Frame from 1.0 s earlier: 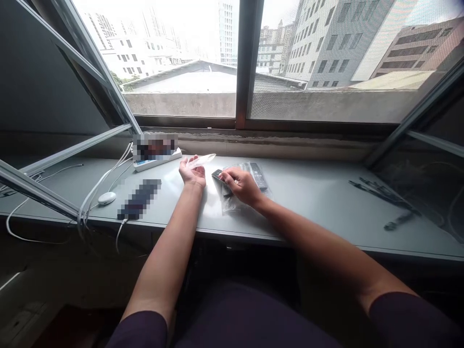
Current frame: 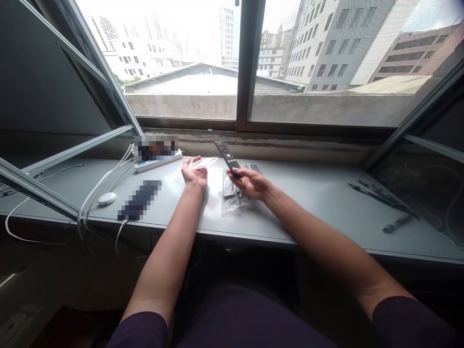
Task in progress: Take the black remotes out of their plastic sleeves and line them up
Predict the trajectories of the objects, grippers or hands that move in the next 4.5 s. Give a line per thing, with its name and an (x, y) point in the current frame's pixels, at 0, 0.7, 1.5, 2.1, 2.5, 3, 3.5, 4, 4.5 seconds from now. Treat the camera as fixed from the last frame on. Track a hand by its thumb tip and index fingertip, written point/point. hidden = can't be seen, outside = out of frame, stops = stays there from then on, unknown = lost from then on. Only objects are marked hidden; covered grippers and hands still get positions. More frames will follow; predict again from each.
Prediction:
black remote control: (229, 159) (241, 162) (241, 162) (247, 160) (233, 177) (230, 167) (228, 175) (229, 170) (221, 162)
clear plastic sleeve: (203, 162) (204, 164) (204, 165) (211, 162) (207, 161) (196, 162) (188, 160) (204, 150) (200, 148)
left hand: (190, 158)/(195, 158) (190, 157)/(196, 157) (192, 158)/(197, 157) (204, 153)/(203, 154) (196, 154)/(197, 155) (182, 153)/(186, 152) (187, 148)/(191, 148) (220, 154)/(222, 150) (220, 154)/(218, 150)
right hand: (232, 171)/(234, 166) (242, 156)/(236, 163) (246, 156)/(240, 164) (238, 166)/(243, 160) (232, 176)/(229, 167) (232, 168)/(237, 179) (229, 174)/(235, 184) (230, 171)/(232, 177) (230, 170)/(237, 176)

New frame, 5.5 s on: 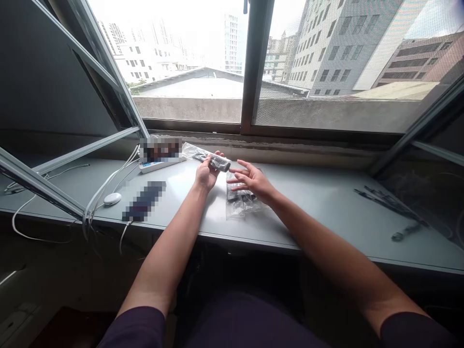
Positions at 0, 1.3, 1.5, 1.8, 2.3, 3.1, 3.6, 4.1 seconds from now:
black remote control: (214, 160) (215, 158) (217, 158) (219, 160) (218, 167) (220, 185) (218, 191) (219, 190)
clear plastic sleeve: (205, 157) (211, 156) (214, 156) (218, 159) (218, 167) (220, 189) (217, 196) (217, 197)
left hand: (210, 155)/(212, 151) (226, 163)/(229, 158) (229, 165)/(231, 158) (233, 166)/(235, 159) (213, 151)/(223, 157) (227, 169)/(227, 163) (233, 172)/(233, 173) (234, 173)/(233, 173)
right hand: (234, 174)/(236, 159) (235, 172)/(230, 166) (232, 176)/(226, 170) (233, 175)/(228, 171) (232, 175)/(226, 179) (224, 191)/(227, 205) (234, 173)/(233, 189) (268, 165)/(275, 161)

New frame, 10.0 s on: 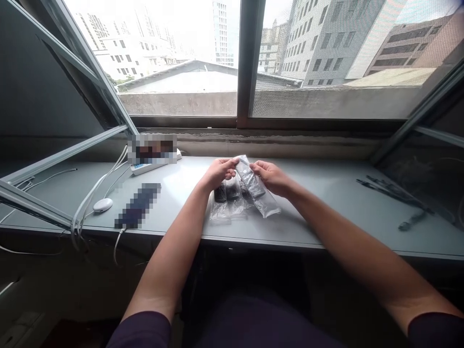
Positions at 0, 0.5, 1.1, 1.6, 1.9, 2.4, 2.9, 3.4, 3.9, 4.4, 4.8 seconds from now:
black remote control: (250, 179) (248, 175) (247, 175) (245, 175) (247, 176) (248, 179) (251, 181) (253, 183) (255, 187) (256, 182) (263, 171)
clear plastic sleeve: (256, 188) (253, 182) (252, 180) (245, 175) (242, 170) (240, 168) (240, 166) (238, 165) (232, 158) (214, 150) (219, 152)
left hand: (242, 157)/(237, 165) (234, 151)/(231, 162) (235, 153)/(234, 161) (233, 150)/(228, 163) (234, 149)/(232, 162) (235, 152)/(232, 161) (236, 151)/(234, 162) (237, 154)/(235, 165) (235, 152)/(235, 161) (218, 146)/(217, 151) (222, 150)/(226, 148)
right hand: (248, 164)/(252, 171) (244, 177)/(245, 181) (242, 176)/(244, 181) (241, 178)/(242, 183) (242, 177)/(243, 180) (241, 178)/(242, 181) (242, 176)/(243, 180) (242, 177)/(243, 180) (241, 178)/(243, 180) (244, 174)/(244, 176) (249, 164)/(247, 163)

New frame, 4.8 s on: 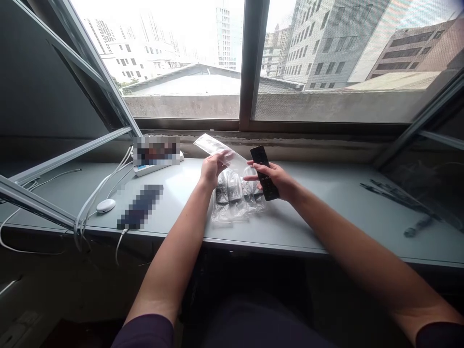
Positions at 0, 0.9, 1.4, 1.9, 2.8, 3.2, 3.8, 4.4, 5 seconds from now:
black remote control: (265, 173) (257, 190) (258, 187) (259, 184) (259, 168) (259, 167) (255, 166) (254, 164) (251, 176)
clear plastic sleeve: (221, 154) (229, 166) (199, 173) (183, 188) stops
left hand: (224, 152)/(228, 150) (227, 155)/(226, 156) (201, 169)/(196, 159) (236, 155)/(234, 152) (221, 158)/(224, 164) (224, 157)/(226, 164) stops
right hand: (251, 166)/(249, 165) (244, 188)/(236, 190) (246, 174)/(240, 184) (256, 163)/(243, 175) (262, 160)/(250, 162) (260, 160)/(253, 162) (260, 160)/(252, 161) (254, 166)/(252, 164) (252, 171)/(246, 166)

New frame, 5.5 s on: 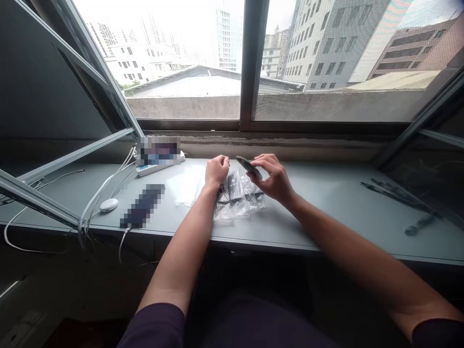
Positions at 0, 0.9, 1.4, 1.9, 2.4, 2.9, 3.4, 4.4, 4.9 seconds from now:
black remote control: (249, 167) (247, 168) (244, 161) (243, 158) (238, 161) (238, 158) (251, 166) (268, 169) (271, 179)
left hand: (228, 158)/(230, 163) (238, 151)/(235, 167) (225, 146)/(226, 160) (222, 144)/(229, 153) (215, 141)/(222, 159) (220, 140)/(222, 154) (244, 165)/(244, 166) (238, 149)/(241, 159) (226, 146)/(231, 157)
right hand: (249, 175)/(248, 165) (261, 173)/(256, 161) (257, 167)/(259, 151) (255, 166)/(259, 153) (255, 160)/(261, 176) (250, 167)/(250, 176) (245, 176)/(245, 175) (261, 169)/(264, 163) (265, 173)/(269, 171)

